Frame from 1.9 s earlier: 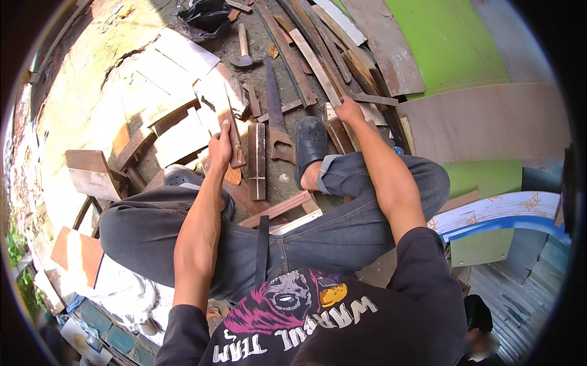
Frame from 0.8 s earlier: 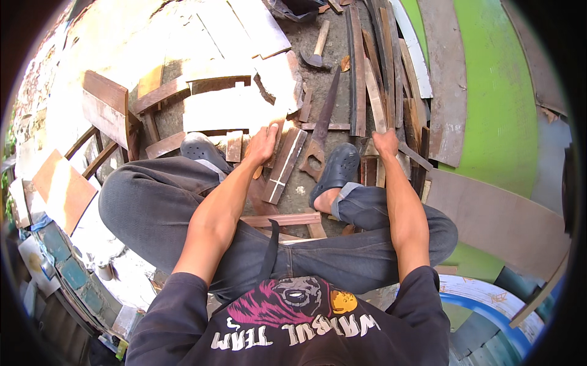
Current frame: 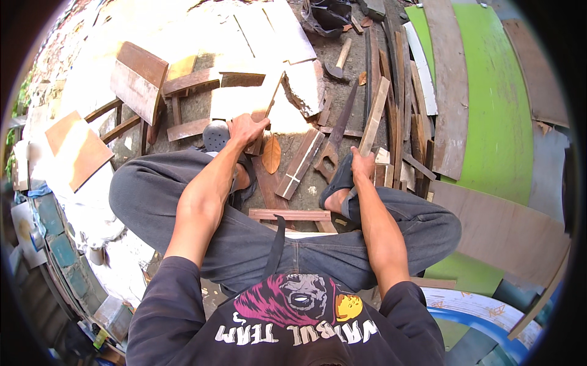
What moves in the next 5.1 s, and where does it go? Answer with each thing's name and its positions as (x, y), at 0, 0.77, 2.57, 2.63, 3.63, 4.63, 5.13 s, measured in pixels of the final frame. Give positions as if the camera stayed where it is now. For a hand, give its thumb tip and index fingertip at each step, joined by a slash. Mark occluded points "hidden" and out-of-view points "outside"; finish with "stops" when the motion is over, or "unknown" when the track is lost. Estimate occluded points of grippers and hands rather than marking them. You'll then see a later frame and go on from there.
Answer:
long pale wooden strip: (374, 117) (320, 68) (334, 129) (334, 130) (285, 121) (280, 127) (281, 127)
brown wooden plank: (267, 110) (268, 107) (291, 119) (291, 121) (296, 117) (290, 123) (291, 123)
left hand: (269, 122)/(250, 126) (265, 121)/(261, 122) (300, 142)/(277, 131) (300, 143)/(277, 130) (290, 109)/(277, 110) (279, 109)/(276, 118) (278, 110)/(275, 120)
right hand: (353, 148)/(363, 154) (304, 106)/(320, 103) (314, 162)/(328, 168) (313, 162)/(327, 167) (279, 154)/(287, 145) (267, 162)/(286, 146) (265, 165)/(287, 147)

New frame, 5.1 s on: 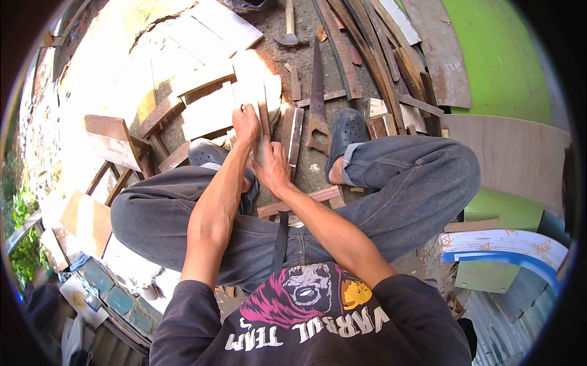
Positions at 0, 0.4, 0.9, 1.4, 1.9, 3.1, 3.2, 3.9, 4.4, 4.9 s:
left hand: (247, 103)/(250, 113) (247, 103)/(249, 112) (248, 103)/(250, 115) (248, 103)/(251, 115) (249, 102)/(248, 110) (251, 103)/(251, 111) (250, 103)/(250, 111) (254, 102)/(251, 114) (253, 104)/(252, 105) (249, 123)/(248, 126)
right hand: (254, 162)/(268, 136) (253, 164)/(269, 136) (255, 163)/(269, 136) (254, 163)/(268, 137) (254, 163)/(268, 137) (266, 129)/(270, 104) (267, 130)/(270, 105) (274, 126)/(278, 109) (299, 122)/(301, 120) (298, 135)/(301, 134)

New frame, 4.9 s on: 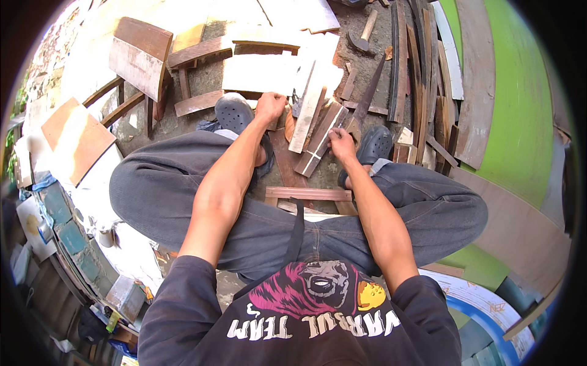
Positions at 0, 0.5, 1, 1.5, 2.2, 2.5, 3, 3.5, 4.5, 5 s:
tied bundle of dark wood pieces: (321, 139) (321, 139) (321, 139) (320, 138) (331, 142) (369, 142) (320, 141) (345, 119) (410, 111) (408, 117)
large dry orange leaf: (289, 125) (284, 131) (249, 115) (246, 113) (242, 115) (246, 112) (251, 114) stops
left hand: (285, 99)/(280, 102) (282, 119)/(273, 120) (283, 129)/(281, 122) (269, 112)/(274, 119) (264, 94)/(266, 102) (262, 102)/(270, 111) (280, 93)/(281, 97) (303, 88)/(290, 88) (310, 90)/(291, 84) (311, 91)/(296, 89)
right hand: (327, 131)/(328, 131) (327, 138)/(331, 135) (322, 148)/(325, 143) (311, 153)/(319, 148) (325, 156)/(325, 144) (358, 155)/(356, 139) (305, 159)/(326, 145) (336, 131)/(351, 123) (400, 128)/(418, 120) (326, 136)/(329, 136)

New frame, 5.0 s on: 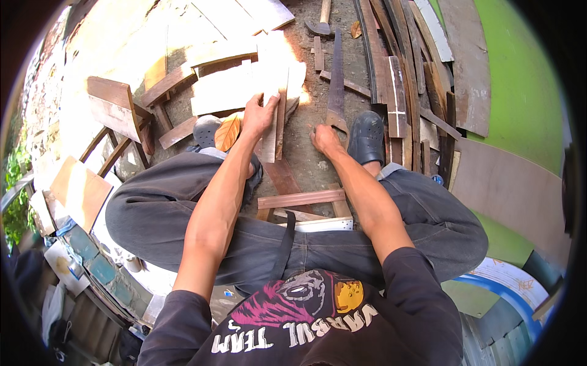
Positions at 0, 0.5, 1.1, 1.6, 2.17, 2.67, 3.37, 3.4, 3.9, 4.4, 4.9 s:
left hand: (279, 95)/(268, 96) (277, 91)/(270, 94) (275, 87)/(267, 101) (276, 92)/(266, 105) (279, 92)/(270, 104) (279, 93)/(273, 101) (279, 97)/(274, 105) (279, 96)/(274, 105) (278, 98)/(272, 107) stops
right hand: (312, 134)/(317, 133) (308, 136)/(312, 136) (302, 81)/(303, 79) (293, 80)/(295, 79) (287, 78)/(290, 71) (285, 78)/(288, 71) (283, 82)/(287, 75) (283, 82)/(287, 76) (285, 63)/(289, 59) (285, 71)/(290, 69) (289, 81)/(287, 78)

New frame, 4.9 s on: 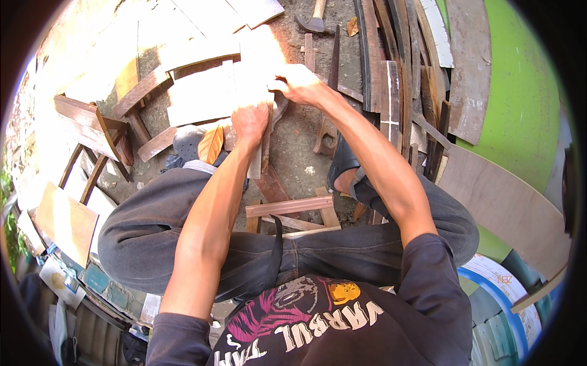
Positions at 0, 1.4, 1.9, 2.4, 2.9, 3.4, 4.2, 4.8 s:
right hand: (277, 85)/(274, 80) (286, 49)/(289, 49) (268, 84)/(273, 79) (285, 41)/(290, 40) (269, 83)/(274, 79) (287, 32)/(292, 31) (271, 79)/(278, 76) (272, 82)/(277, 77)

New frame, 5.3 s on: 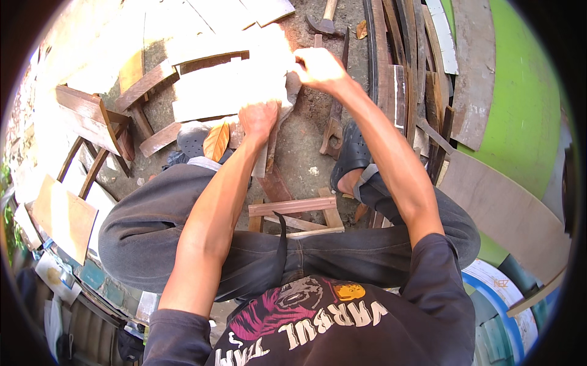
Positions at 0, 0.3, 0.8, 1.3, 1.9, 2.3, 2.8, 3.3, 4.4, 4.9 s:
long pale wooden strip: (262, 118) (263, 116) (259, 102) (247, 122) (249, 150) (257, 151) (272, 150) (291, 132) (273, 96) (272, 100)
brown wooden plank: (277, 114) (277, 114) (277, 114) (277, 114) (276, 114) (271, 104) (254, 103) stops
left hand: (273, 97)/(264, 108) (273, 98)/(263, 109) (266, 88)/(257, 97) (225, 97)/(228, 101) (222, 127)/(229, 129) (227, 118)/(235, 121) (258, 112)/(260, 117) (277, 103)/(277, 109) (280, 97)/(259, 102) (271, 96)/(264, 99)
right hand: (291, 64)/(295, 61) (285, 65)/(289, 61) (332, 72)/(332, 74) (283, 116)/(294, 110) (276, 106)/(269, 99) (279, 99)/(275, 94) (285, 97)/(287, 85) (314, 98)/(320, 84) (287, 129)/(300, 114) (283, 133)/(296, 118)

